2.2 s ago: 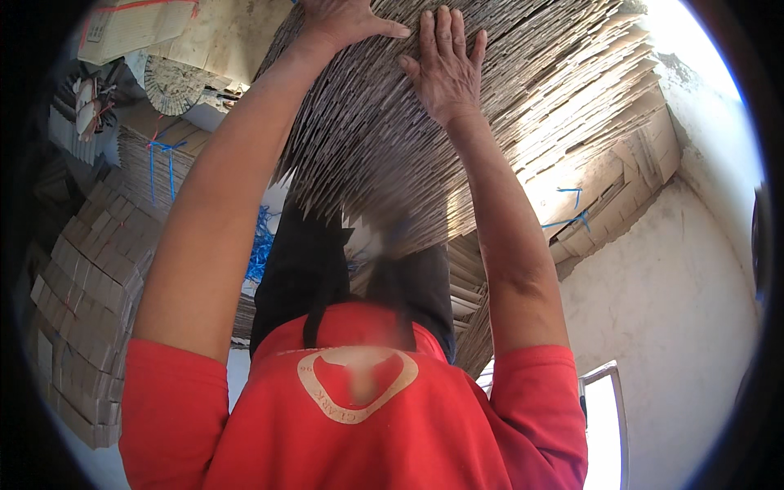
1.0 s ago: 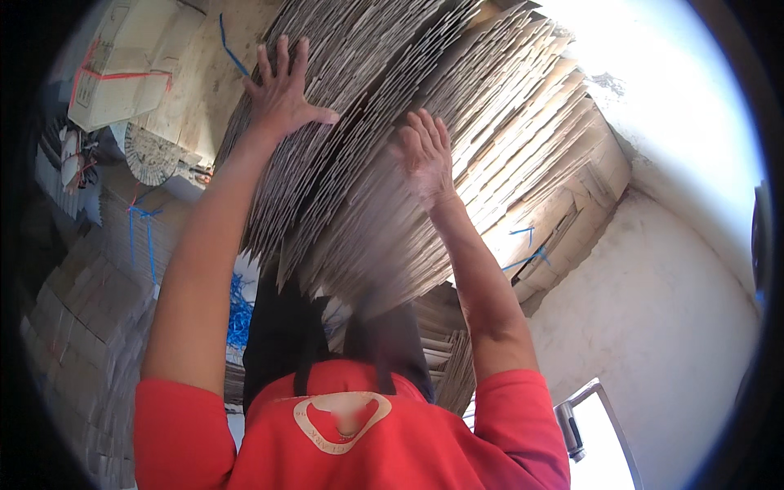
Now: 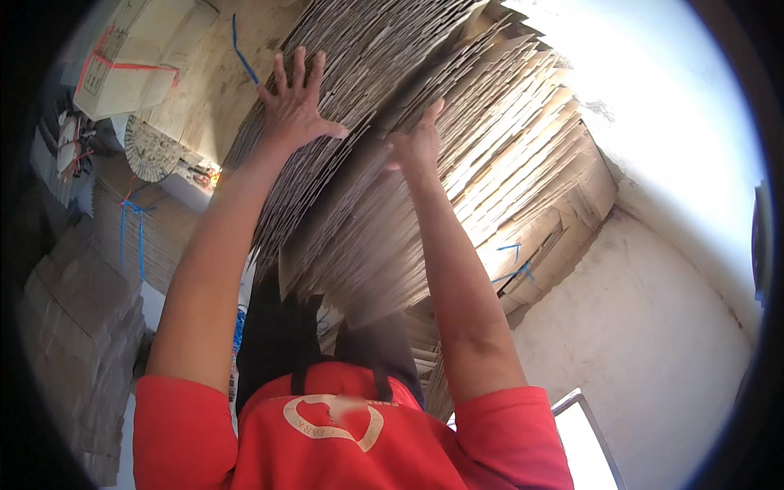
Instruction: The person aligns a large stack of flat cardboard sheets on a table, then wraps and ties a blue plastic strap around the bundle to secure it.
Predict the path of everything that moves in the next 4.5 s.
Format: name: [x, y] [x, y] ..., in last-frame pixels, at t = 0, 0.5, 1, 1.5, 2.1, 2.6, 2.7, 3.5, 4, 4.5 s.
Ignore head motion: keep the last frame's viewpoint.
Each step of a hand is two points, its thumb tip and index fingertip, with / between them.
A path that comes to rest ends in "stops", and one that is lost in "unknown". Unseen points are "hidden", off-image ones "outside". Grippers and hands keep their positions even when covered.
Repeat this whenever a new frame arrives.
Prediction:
large stack of flat cardboard sheets: [398, 147] [389, 151] [388, 150] [394, 143] [389, 149] [397, 156] [397, 158] [367, 173] [378, 152] [403, 102]
left hand: [340, 131]/[320, 54] [345, 131]/[323, 53] [343, 130]/[321, 52] [341, 132]/[322, 54] [344, 133]/[322, 54] [344, 123]/[307, 48] [336, 107]/[285, 41] [310, 99]/[301, 82] [317, 97]/[305, 67] [319, 105]/[306, 61]
right hand: [395, 140]/[441, 107] [384, 129]/[427, 107] [377, 152]/[440, 126] [391, 152]/[442, 119] [381, 132]/[431, 106] [506, 214]/[526, 225] [501, 219]/[500, 225] [487, 181]/[485, 176] [324, 154]/[337, 106] [301, 82]/[315, 33]

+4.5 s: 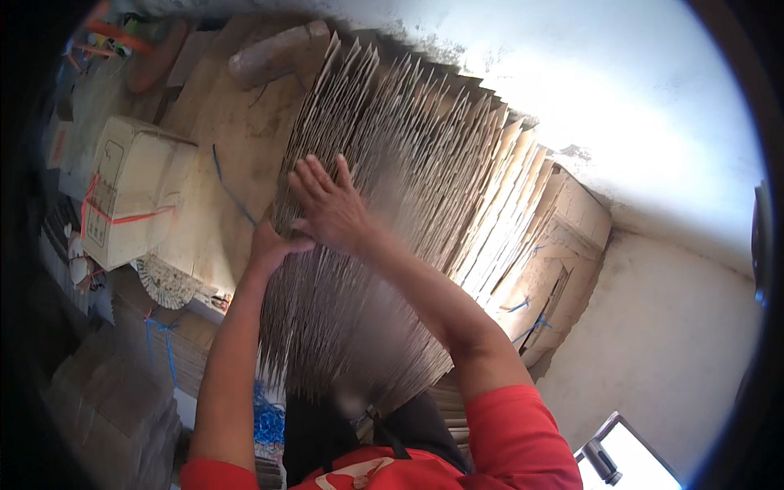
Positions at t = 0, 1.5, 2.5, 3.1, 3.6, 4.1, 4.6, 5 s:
large stack of flat cardboard sheets: [386, 220] [391, 234] [396, 228] [398, 225] stops
left hand: [311, 241]/[289, 195] [294, 238]/[270, 205] [295, 240]/[274, 206] [297, 240]/[280, 208] stops
right hand: [289, 224]/[289, 172] [435, 260]/[457, 229] [523, 165]/[531, 177] [508, 142]/[516, 163] [517, 156]/[502, 119] [496, 151]/[481, 120] [505, 152]/[496, 144] [497, 142]/[476, 110]

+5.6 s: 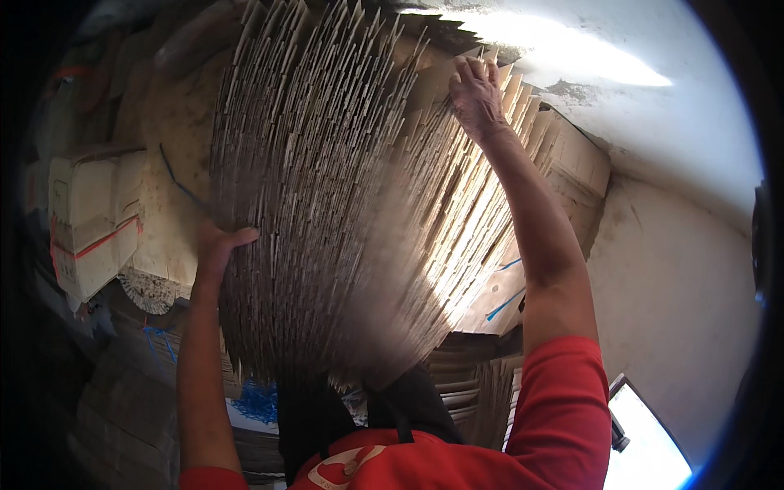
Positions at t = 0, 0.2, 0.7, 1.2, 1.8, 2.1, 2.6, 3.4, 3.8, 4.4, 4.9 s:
large stack of flat cardboard sheets: [361, 190] [359, 185] [351, 185] [345, 182] [335, 181] [330, 183] [326, 185] [335, 201] [360, 199] [354, 198] [346, 227]
left hand: [253, 235]/[237, 197] [254, 235]/[238, 198] [253, 227]/[236, 195] [252, 224]/[236, 192] [239, 211]/[232, 193] [237, 210]/[228, 191] [216, 201]/[225, 189] [237, 202]/[240, 179] [232, 204]/[246, 188] [187, 213]/[213, 203] [182, 211]/[204, 198]
right hand: [456, 89]/[444, 70] [442, 80]/[419, 58] [434, 68]/[413, 55] [400, 53]/[354, 38] [390, 49]/[335, 29] [376, 52]/[356, 47] [358, 36]/[299, 24] [468, 174]/[497, 147] [501, 259]/[490, 251] [469, 267]/[458, 256] [464, 322]/[457, 305]

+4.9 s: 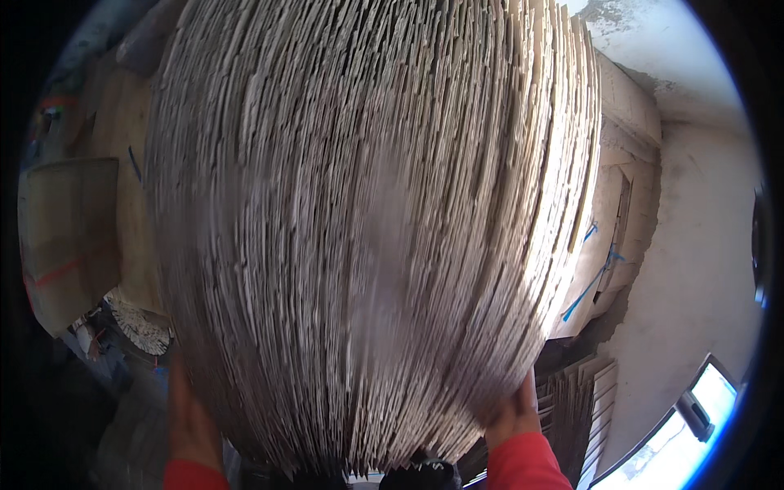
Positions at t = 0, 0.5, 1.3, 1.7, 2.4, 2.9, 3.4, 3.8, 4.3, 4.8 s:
large stack of flat cardboard sheets: [368, 220] [370, 153] [346, 193] [340, 215] [357, 303] [356, 209] [351, 163] [261, 150] [201, 161] [238, 130]
blue plastic strap: [97, 25] [97, 25] [97, 25] [97, 25] [97, 25] [97, 25] [97, 25] [97, 25] [97, 25] [80, 87]
left hand: [150, 229]/[182, 213] [138, 206]/[168, 194] [135, 201]/[159, 192] [120, 212]/[143, 202] [177, 226]/[186, 217] [193, 236]/[202, 208] [206, 235]/[202, 193] [227, 250]/[214, 205] [197, 146]/[197, 147] [170, 106]/[183, 105]
right hand: [543, 328]/[527, 308] [569, 255]/[545, 237] [517, 237]/[493, 220] [523, 245]/[497, 222] [506, 246]/[493, 236] [522, 260]/[499, 249] [541, 287]/[538, 265] [163, 240]/[153, 203] [166, 238]/[181, 208] [176, 236]/[185, 205]

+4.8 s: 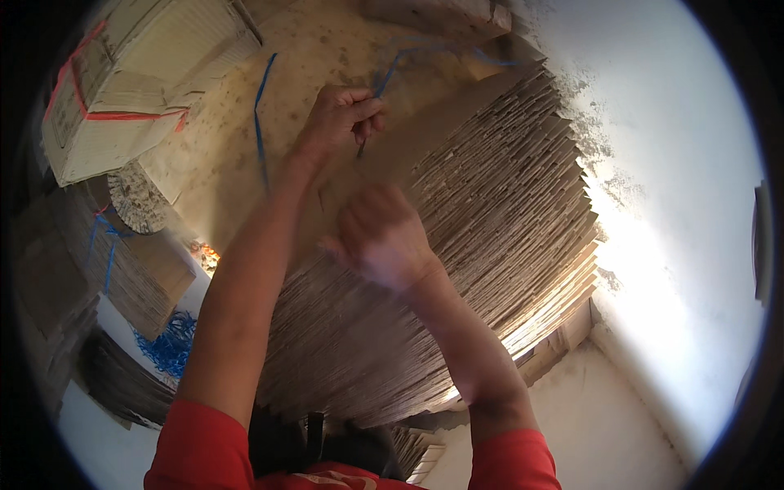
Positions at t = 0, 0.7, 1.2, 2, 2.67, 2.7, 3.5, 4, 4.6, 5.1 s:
large stack of flat cardboard sheets: [441, 251] [463, 270] [438, 258] [495, 325] [486, 304] [484, 304] [483, 318] [488, 313] [487, 314] [491, 319]
blue plastic strap: [404, 55] [538, 180] [508, 315] [521, 340] [509, 340] [507, 339] [498, 329] [501, 329] stops
blue plastic strap: [257, 120] [257, 120] [257, 120] [257, 120] [257, 120] [257, 120] [438, 343] [480, 334] [497, 350] [515, 349]
left hand: [378, 105]/[384, 115] [532, 216]/[525, 219] [549, 355]/[531, 355] [528, 363]/[519, 364] [509, 355]/[507, 353] [508, 353]/[506, 353] [501, 344]/[503, 341] [502, 346]/[501, 339] [503, 344]/[501, 343] [507, 351]/[503, 342]
right hand: [327, 239]/[355, 229] [317, 232]/[322, 202] [306, 203]/[325, 205] [429, 385]/[444, 374] [465, 340]/[476, 328] [465, 338]/[478, 328] [474, 320]/[472, 316] [495, 327]/[485, 329] [498, 328]/[488, 336] [523, 325]/[516, 330]

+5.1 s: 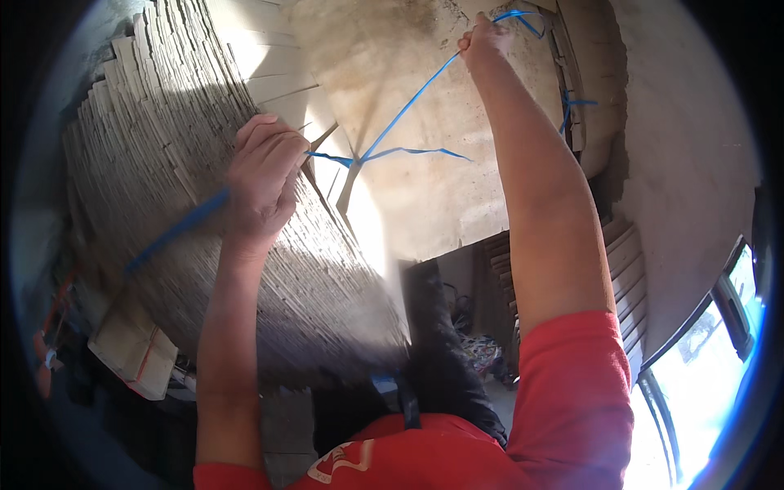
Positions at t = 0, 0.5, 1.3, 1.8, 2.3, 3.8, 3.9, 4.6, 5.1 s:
large stack of flat cardboard sheets: [220, 196] [220, 196] [221, 198] [227, 194] [221, 199] [193, 239] [193, 239] [198, 233] [234, 229]
blue plastic strap: [208, 208] [210, 209] [218, 200] [216, 203] [215, 203] [201, 209] [201, 210] [223, 200] [238, 195]
blue plastic strap: [447, 64] [490, 179] [491, 147] stops
left hand: [312, 148]/[306, 145] [294, 155]/[300, 152] [316, 153]/[307, 146] [310, 150]/[306, 147] [293, 160]/[302, 151] [287, 130]/[295, 125] [281, 131]/[289, 124] [109, 217]/[89, 203] [122, 265]/[112, 263]
right hand: [474, 14]/[476, 29] [527, 145]/[530, 154] [406, 156]/[391, 140] [377, 138]/[390, 141] [372, 97]/[381, 102] [332, 100]/[319, 123] [330, 101]/[314, 120] [310, 132]/[322, 152] [333, 132]/[348, 156]

